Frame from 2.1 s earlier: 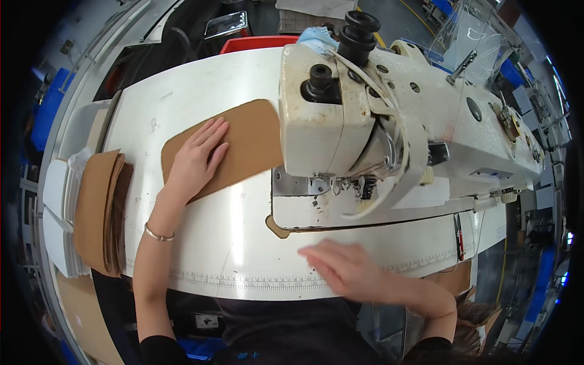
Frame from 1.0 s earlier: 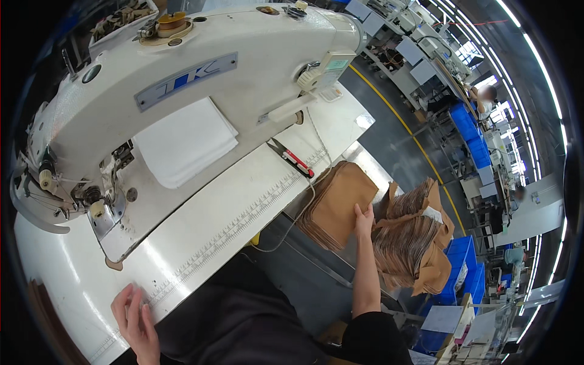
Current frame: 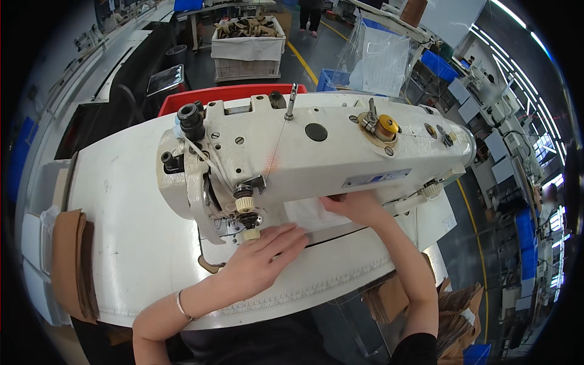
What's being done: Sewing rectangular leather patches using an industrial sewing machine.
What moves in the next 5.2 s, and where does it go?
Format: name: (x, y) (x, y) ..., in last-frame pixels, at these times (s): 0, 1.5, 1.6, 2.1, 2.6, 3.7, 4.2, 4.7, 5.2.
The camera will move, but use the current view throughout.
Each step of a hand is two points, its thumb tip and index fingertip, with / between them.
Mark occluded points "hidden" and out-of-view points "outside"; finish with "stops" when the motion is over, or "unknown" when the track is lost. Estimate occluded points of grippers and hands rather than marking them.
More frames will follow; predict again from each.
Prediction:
white lining sheet: (316, 214) (180, 267) (180, 265) (167, 272) (170, 278) hidden (201, 253) stops
brown leather patch: (66, 263) (66, 263) (66, 263) (65, 256) (93, 276) (191, 273) (189, 292) (194, 291) (196, 291)
left hand: (287, 258)/(301, 243) (125, 280)/(122, 274) (84, 278)/(80, 274) (76, 291)/(74, 293) (121, 317)/(116, 303) (193, 204)/(188, 203) (202, 263)/(199, 259) (190, 267)/(185, 262) (202, 261)/(200, 258)
right hand: (324, 202)/(325, 192) (197, 298)/(190, 267) (199, 299)/(191, 267) (201, 312)/(183, 286) (93, 269)/(100, 263) (224, 326)/(210, 327) (230, 284)/(234, 265) (219, 267)/(219, 268) (218, 273)/(216, 267)

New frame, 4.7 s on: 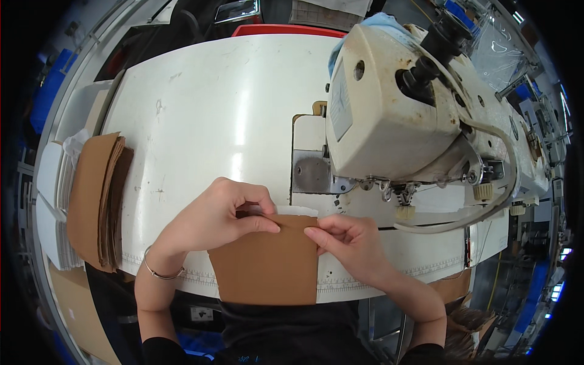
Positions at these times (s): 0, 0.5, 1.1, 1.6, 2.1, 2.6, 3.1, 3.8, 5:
white lining sheet: (296, 211) (304, 216) (268, 215) hidden hidden hidden hidden hidden hidden
brown leather patch: (268, 258) (279, 262) (277, 262) (282, 264) (295, 245) (301, 229) (288, 243) (292, 268) (290, 263)
left hand: (270, 226)/(265, 220) (296, 225)/(294, 220) (297, 227)/(293, 224) (305, 220)/(294, 209) (305, 214)/(315, 203) (303, 201)/(315, 191) (298, 334)/(308, 297) (288, 329)/(288, 331) (245, 314)/(245, 302)
right hand: (309, 232)/(305, 232) (310, 241)/(302, 231) (311, 240)/(306, 232) (330, 250)/(319, 246) (340, 238)/(327, 222) (346, 218)/(333, 202) (330, 317)/(317, 304) (317, 322)/(309, 313) (324, 334)/(320, 327)

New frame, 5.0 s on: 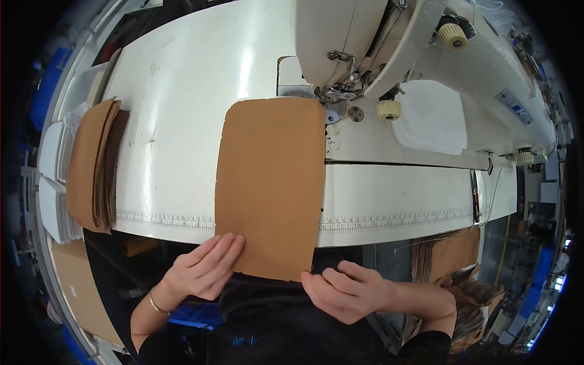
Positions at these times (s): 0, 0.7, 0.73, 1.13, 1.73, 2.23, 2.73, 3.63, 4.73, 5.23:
brown leather patch: (270, 187) (270, 179) (270, 180) (265, 150) (243, 89) (236, 85) (241, 68) (237, 66) (247, 148) (216, 109)
left hand: (231, 264)/(233, 251) (302, 203)/(315, 172) (304, 204)/(317, 171) (309, 180)/(315, 150) (296, 150)/(308, 135) (279, 165)/(303, 153) (279, 132)/(301, 117) (282, 114)/(293, 93) (283, 208)/(311, 194) (282, 166)/(311, 150)
right hand: (318, 288)/(312, 277) (324, 286)/(317, 273) (326, 287)/(318, 273) (332, 250)/(325, 234) (341, 160)/(327, 150) (345, 155)/(341, 146) (343, 149)/(343, 144) (330, 152)/(318, 135) (342, 215)/(326, 198) (339, 173)/(320, 153)

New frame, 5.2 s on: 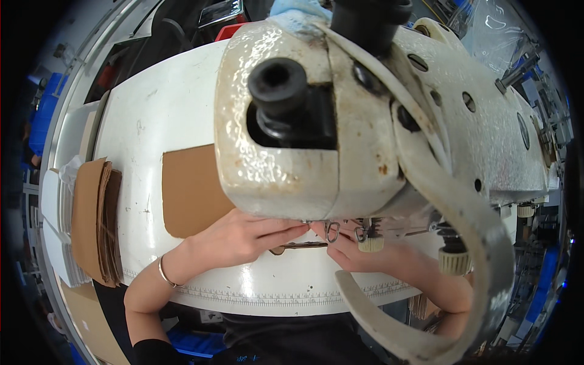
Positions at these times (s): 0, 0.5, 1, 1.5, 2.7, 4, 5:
brown leather patch: (203, 190) (191, 177) (257, 261) (256, 221) (207, 139) (221, 153) (231, 281)
left hand: (272, 245)/(299, 231) (257, 210)/(279, 199) (291, 229)/(296, 214) (281, 288)/(305, 273) (267, 213)/(285, 207) (268, 202)/(284, 193) (223, 283)/(209, 258)
right hand: (329, 248)/(310, 228) (340, 224)/(345, 220) (339, 224)/(341, 223) (347, 249)/(332, 241) (346, 224)/(351, 227) (348, 225)/(338, 214) (278, 327)/(261, 314)

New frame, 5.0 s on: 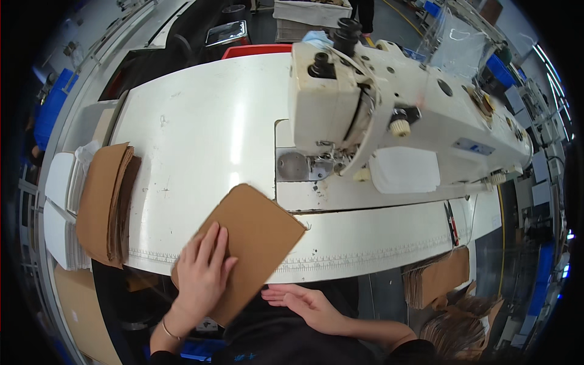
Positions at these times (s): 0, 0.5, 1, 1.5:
brown leather patch: (242, 251) (448, 275) (440, 270) (459, 272)
left hand: (233, 257)/(224, 229) (270, 260)/(280, 243) (267, 256)/(276, 240) (320, 237)/(328, 227)
right hand: (285, 297)/(268, 288) (454, 290)/(468, 275) (441, 284)/(458, 287) (409, 178)/(408, 172)

